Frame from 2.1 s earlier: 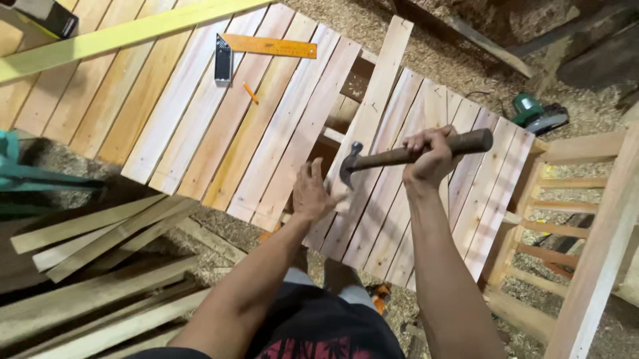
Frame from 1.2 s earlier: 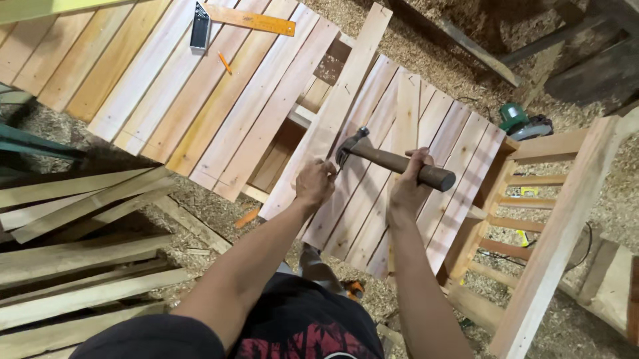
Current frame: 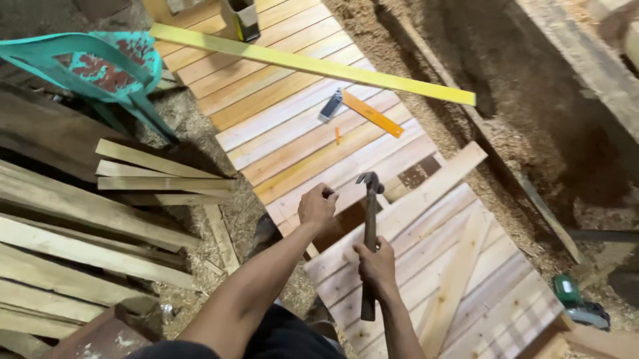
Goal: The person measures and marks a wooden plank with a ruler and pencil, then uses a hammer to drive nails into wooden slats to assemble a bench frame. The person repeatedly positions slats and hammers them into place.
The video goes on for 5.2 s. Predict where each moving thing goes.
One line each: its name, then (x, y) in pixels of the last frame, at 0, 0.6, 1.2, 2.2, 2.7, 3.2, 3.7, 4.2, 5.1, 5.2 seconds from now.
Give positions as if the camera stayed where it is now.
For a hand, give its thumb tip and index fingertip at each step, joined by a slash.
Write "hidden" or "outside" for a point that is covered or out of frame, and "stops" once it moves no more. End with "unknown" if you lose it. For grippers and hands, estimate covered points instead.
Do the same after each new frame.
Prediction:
claw hammer with dark wooden handle: (370, 239) (331, 173) (290, 99) (302, 79) (311, 117) (297, 87) (307, 71) (309, 74) (202, 72) (198, 73)
small open cardboard nail box: (241, 17) (241, 17) (241, 17) (293, 79) (297, 86) stops
long yellow wooden strip: (313, 65) (313, 65) (313, 65) (313, 65) outside (264, 1) outside outside (336, 10) (336, 10)
small metal nail: (330, 192) (298, 129) (249, 28) hidden hidden hidden hidden hidden hidden hidden
left hand: (335, 196)/(330, 196) (305, 128)/(302, 130) (254, 27)/(253, 34) (293, 87)/(290, 81) (259, 87)/(251, 60) (270, 87)/(267, 72) (302, 12)/(320, 21) outside/(343, 13) (195, 50)/(202, 59) (208, 66)/(203, 75)
right hand: (357, 245)/(364, 247) (315, 181)/(321, 182) (273, 107)/(284, 111) (284, 89)/(293, 90) (292, 122)/(300, 124) (278, 90)/(287, 94) (287, 73)/(296, 79) (289, 77)/(295, 84) (193, 76)/(205, 75) (182, 79)/(197, 73)

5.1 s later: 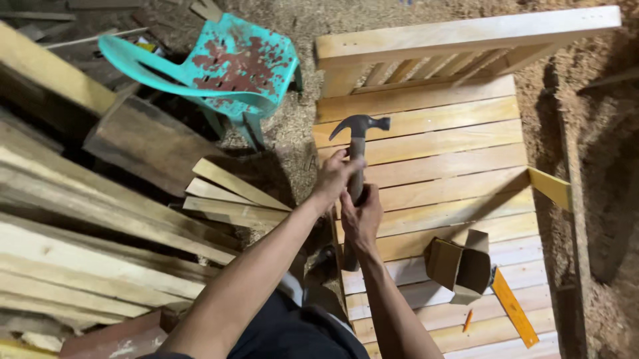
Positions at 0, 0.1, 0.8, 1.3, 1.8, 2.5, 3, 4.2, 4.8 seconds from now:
claw hammer with dark wooden handle: (355, 184) (348, 177) (301, 178) (293, 188) (289, 192) (304, 192) (299, 187) (307, 180) (303, 182)
left hand: (360, 158)/(358, 159) (361, 171)/(347, 166) (313, 173)/(310, 169) (303, 181)/(300, 181) (296, 181)/(290, 176) (315, 174)/(311, 186) (308, 172)/(306, 181) (320, 164)/(314, 171) (315, 169)/(308, 173)
right hand: (345, 189)/(357, 189) (333, 191)/(351, 186) (326, 163)/(341, 137) (326, 166)/(345, 139) stops

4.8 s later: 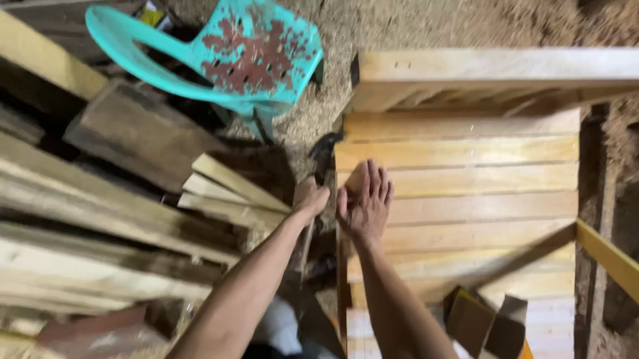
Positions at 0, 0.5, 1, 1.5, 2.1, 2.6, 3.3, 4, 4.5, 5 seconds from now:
claw hammer with dark wooden handle: (315, 197) (317, 192) (297, 204) (355, 213) (483, 152) (460, 136) (476, 141) (427, 124) (406, 125) (400, 163)
left hand: (330, 186)/(321, 187) (326, 186)/(319, 188) (313, 190)/(298, 187) (369, 206)/(365, 181) (399, 171)/(364, 139) (365, 183)/(354, 140) (351, 114)/(345, 121) (330, 122)/(340, 115) (334, 117)/(339, 112) (340, 118)/(338, 115)
right hand: (342, 191)/(368, 163) (342, 189)/(367, 162) (344, 186)/(367, 160) (369, 213)/(364, 187) (457, 156)/(455, 153) (435, 138)/(436, 134) (449, 148)/(454, 144) (406, 134)/(416, 127) (400, 134)/(405, 117) (391, 164)/(407, 145)

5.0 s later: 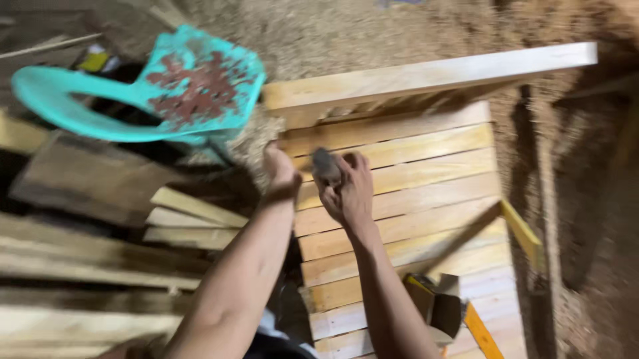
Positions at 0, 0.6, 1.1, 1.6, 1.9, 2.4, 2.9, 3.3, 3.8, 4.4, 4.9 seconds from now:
claw hammer with dark wooden handle: (329, 175) (383, 212) (409, 178) (381, 167) (381, 163) (389, 154) (389, 150) (405, 131) (393, 156) (403, 144) (409, 135)
left hand: (281, 137)/(281, 134) (328, 159)/(304, 129) (341, 176)/(331, 121) (339, 175)/(331, 124) (335, 167)/(328, 116) (341, 175)/(324, 112) (341, 173)/(329, 118) (341, 174)/(330, 120) (335, 150)/(335, 109) (339, 165)/(334, 115) (337, 136)/(336, 111)
right hand: (323, 176)/(332, 157) (377, 191)/(376, 183) (387, 201)/(407, 186) (365, 189)/(389, 170) (374, 182)/(392, 166) (384, 160)/(400, 141) (387, 159)/(395, 151) (406, 121)/(404, 142) (397, 167)/(400, 156) (405, 145)/(405, 143) (409, 144)/(403, 135)

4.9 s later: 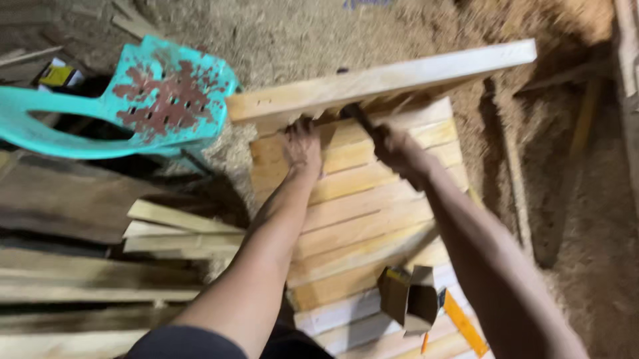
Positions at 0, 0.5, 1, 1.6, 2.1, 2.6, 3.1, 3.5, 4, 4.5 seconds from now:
claw hammer with dark wooden handle: (377, 135) (382, 140) (378, 123) (405, 185) (390, 210) (419, 289) (421, 263) (422, 256) stops
orange-tan wooden slat: (349, 130) (350, 130) (352, 133) (351, 135) (353, 134) (354, 132) (356, 132) (360, 130) (357, 136) (355, 147)
left hand: (309, 140)/(307, 115) (318, 168)/(306, 122) (314, 162)/(316, 120) (310, 156)/(312, 120) (317, 167)/(311, 122) (316, 172)/(298, 127) (289, 162)/(295, 132) (300, 156)/(316, 118) (313, 159)/(325, 117) (324, 179)/(318, 143)
right hand: (377, 143)/(372, 135) (383, 150)/(383, 158) (377, 128)/(389, 144) (364, 154)/(368, 166) (385, 164)/(391, 181) (350, 213)/(356, 217) (353, 214)/(372, 213) (347, 173)/(344, 179) (391, 125)/(366, 114) (392, 130)/(368, 108)

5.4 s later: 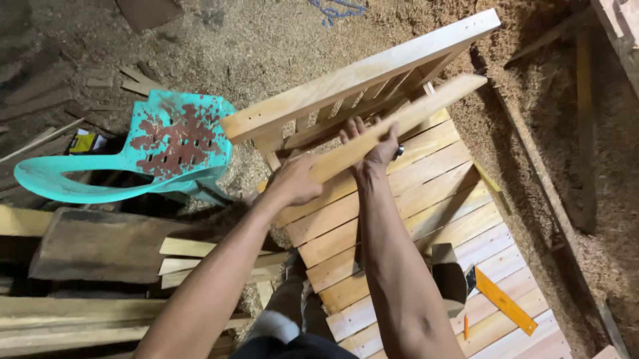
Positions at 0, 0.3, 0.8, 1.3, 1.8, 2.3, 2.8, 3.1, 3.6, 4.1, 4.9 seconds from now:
claw hammer with dark wooden handle: (393, 155) (393, 155) (369, 198) (376, 198) (372, 185) (363, 188) (368, 186) (367, 197) (347, 205) (326, 204) (330, 204)
orange-tan wooden slat: (367, 143) (346, 163) (308, 188) (295, 204) (296, 214) (295, 216) (293, 208) (282, 199) (298, 166) stops
left hand: (316, 189)/(321, 161) (303, 207)/(300, 183) (303, 224)/(285, 192) (291, 242)/(270, 208) (291, 253)/(269, 221) (292, 253)/(270, 223) (296, 236)/(270, 208) (280, 224)/(263, 192) (298, 189)/(285, 155) (302, 188)/(285, 161) (302, 190)/(285, 162)
right hand: (395, 119)/(367, 115) (360, 154)/(352, 150) (371, 188)/(388, 186) (365, 195)/(367, 198) (367, 174)/(369, 179) (355, 176)/(358, 186) (361, 170)/(364, 177) (362, 184)/(365, 196) (345, 196)/(347, 208) (321, 196)/(332, 200) (325, 196)/(335, 195)

